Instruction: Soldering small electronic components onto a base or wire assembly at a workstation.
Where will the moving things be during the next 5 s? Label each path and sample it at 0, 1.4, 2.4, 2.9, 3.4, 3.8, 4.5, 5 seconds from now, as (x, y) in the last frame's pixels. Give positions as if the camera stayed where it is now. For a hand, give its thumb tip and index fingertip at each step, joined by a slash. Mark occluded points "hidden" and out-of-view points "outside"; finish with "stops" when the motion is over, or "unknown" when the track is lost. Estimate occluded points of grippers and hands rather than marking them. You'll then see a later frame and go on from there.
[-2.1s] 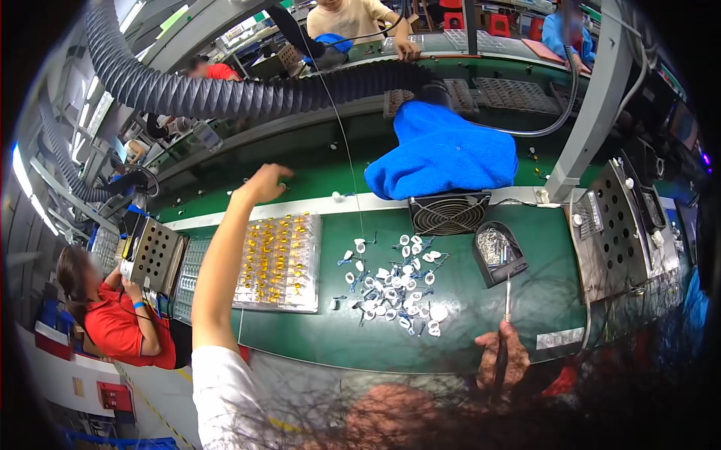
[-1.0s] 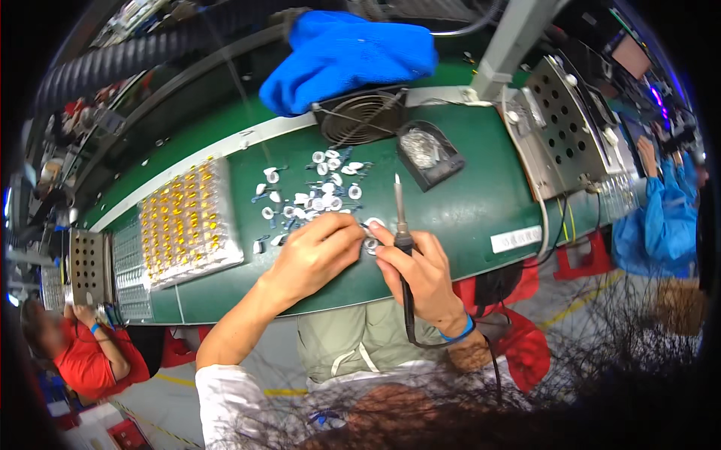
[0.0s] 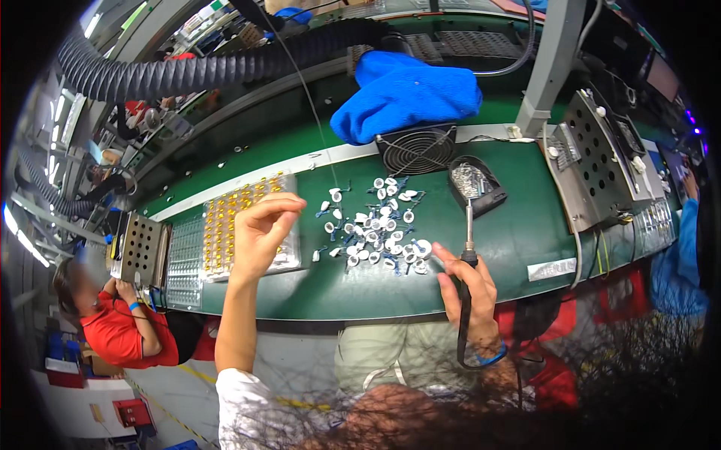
soldering iron with black handle: (469, 260) (488, 256) (458, 293) stops
small gold component: (302, 207) (416, 245) (421, 242) (423, 243) (423, 242) (422, 246) stops
left hand: (293, 216)/(298, 208) (410, 253)/(413, 247) (410, 241)/(417, 237) (411, 243)/(418, 238) (414, 241)/(420, 235) (415, 249)/(418, 240) (413, 250)/(421, 229) (413, 250)/(421, 229)
right hand: (441, 273)/(446, 262) (449, 272)/(465, 252) (446, 299)/(462, 278) (446, 301)/(463, 279) (449, 300)/(465, 279) (454, 301)/(471, 280) (448, 299)/(463, 277) (448, 300)/(464, 279)

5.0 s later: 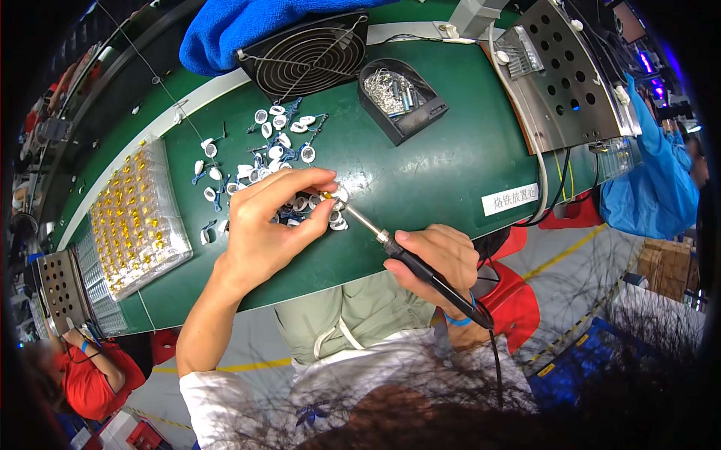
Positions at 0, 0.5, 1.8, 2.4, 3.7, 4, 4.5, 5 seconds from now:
soldering iron with black handle: (397, 252) (395, 251) (400, 252) (436, 163) (412, 201) (376, 206) (398, 199) (414, 204)
right hand: (383, 261)/(401, 234) (382, 259)/(398, 234) (384, 262)/(400, 236) (423, 165)/(430, 122) (383, 217)/(384, 201) (357, 226)/(347, 214) (363, 220)/(364, 199) (371, 226)/(382, 206)

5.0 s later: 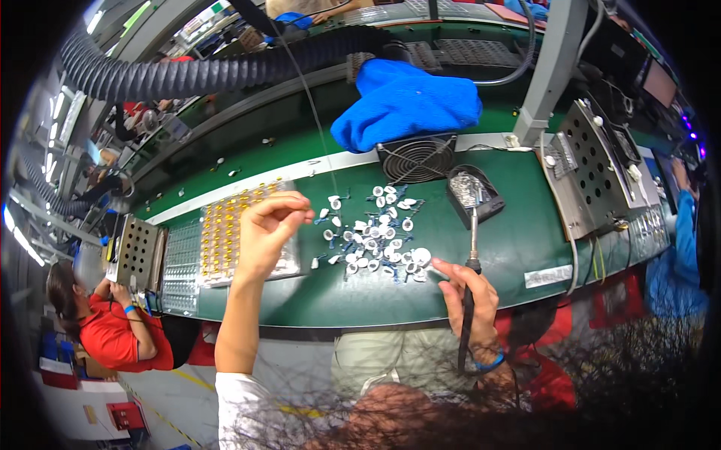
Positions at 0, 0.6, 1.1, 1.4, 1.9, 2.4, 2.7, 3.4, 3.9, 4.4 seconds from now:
soldering iron with black handle: (472, 269) (474, 305) (456, 306) (455, 305) (453, 305) (453, 305) (454, 306) (461, 306) (455, 307) (453, 306)
small gold component: (309, 214) (407, 234) (416, 257) stops
left hand: (300, 217)/(302, 208) (397, 237)/(400, 227) (410, 261)/(412, 255) (411, 259)/(416, 253) (410, 259)/(414, 253) (408, 261)/(413, 255) (408, 261)/(413, 255) (408, 265)/(416, 257) (409, 265)/(419, 252) (409, 265)/(422, 248)
right hand: (440, 284)/(450, 266) (461, 330)/(477, 285) (446, 313)/(463, 295) (444, 313)/(460, 294) (444, 313)/(458, 293) (443, 314)/(459, 294) (443, 315)/(460, 295) (448, 314)/(465, 296) (444, 316)/(460, 296) (444, 314)/(459, 294)

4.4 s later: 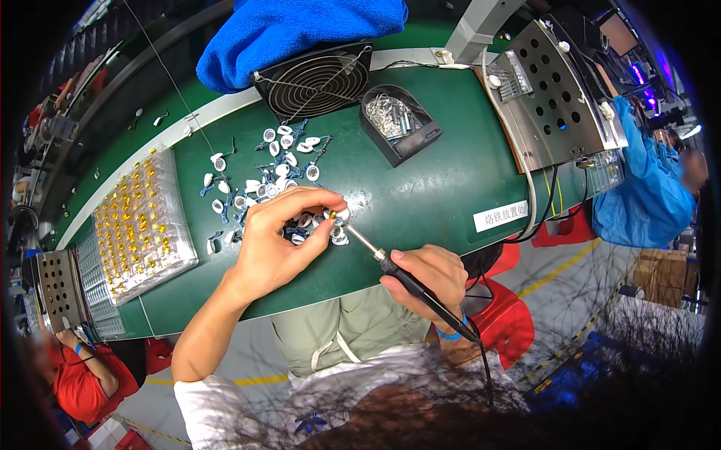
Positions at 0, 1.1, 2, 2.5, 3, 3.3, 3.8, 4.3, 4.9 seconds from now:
soldering iron with black handle: (391, 268) (418, 189) (425, 216) (397, 226) (375, 227) (383, 222) (389, 220) (425, 255) (393, 267)
small gold component: hidden hidden hidden hidden hidden hidden (193, 209) (312, 186) (332, 212)
left hand: (326, 224)/(338, 200) (318, 221)/(327, 207) (171, 118)/(168, 110) (316, 223)/(319, 220) (232, 231)/(232, 219) (158, 235)/(159, 222) (192, 221)/(196, 205) (301, 195)/(310, 187) (319, 216)/(327, 208)
right hand: (381, 277)/(396, 253) (410, 197)/(415, 160) (399, 233)/(400, 216) (369, 242)/(367, 230) (360, 242)/(350, 234) (357, 238)/(357, 229) (360, 241)/(363, 229) (409, 290)/(426, 234) (376, 281)/(398, 255)

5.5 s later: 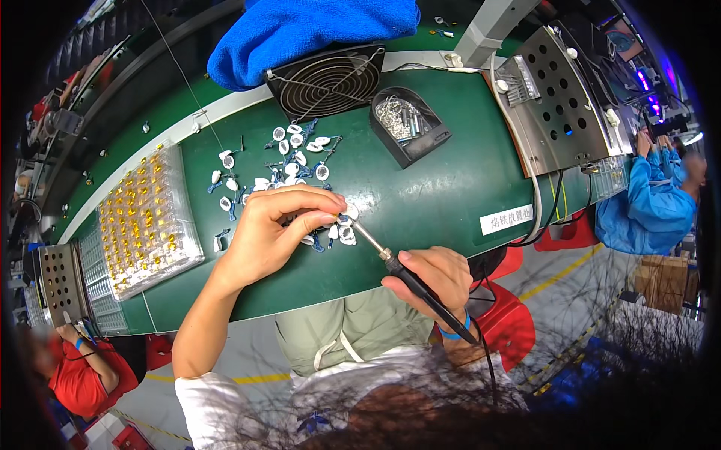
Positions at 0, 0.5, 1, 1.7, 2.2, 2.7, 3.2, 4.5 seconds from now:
soldering iron with black handle: (395, 267) (395, 266) (395, 266) (397, 267) (396, 267) (395, 267) (396, 268) (432, 232)
left hand: (326, 216)/(337, 208) (326, 213)/(335, 203) (329, 213)/(336, 204) (326, 214)/(335, 206) (327, 214)/(336, 205) (327, 214)/(336, 206) (327, 216)/(335, 208) (216, 92)/(221, 90)

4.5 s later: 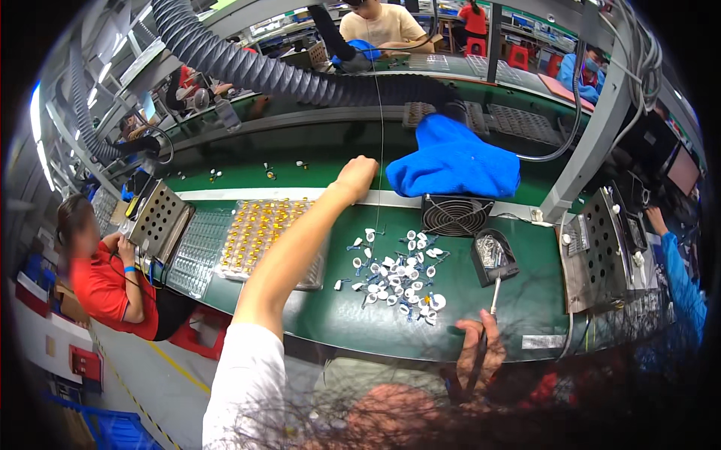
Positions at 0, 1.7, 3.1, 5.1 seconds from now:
soldering iron with black handle: (487, 332) (478, 324) (458, 350) (471, 346)
left hand: (365, 179)/(368, 179) (316, 231)/(316, 227) (408, 295)/(411, 285) (416, 302)/(426, 288)
right hand: (467, 328)/(482, 311) (456, 329)/(470, 311) (446, 354)/(465, 340) (455, 353)/(478, 335)

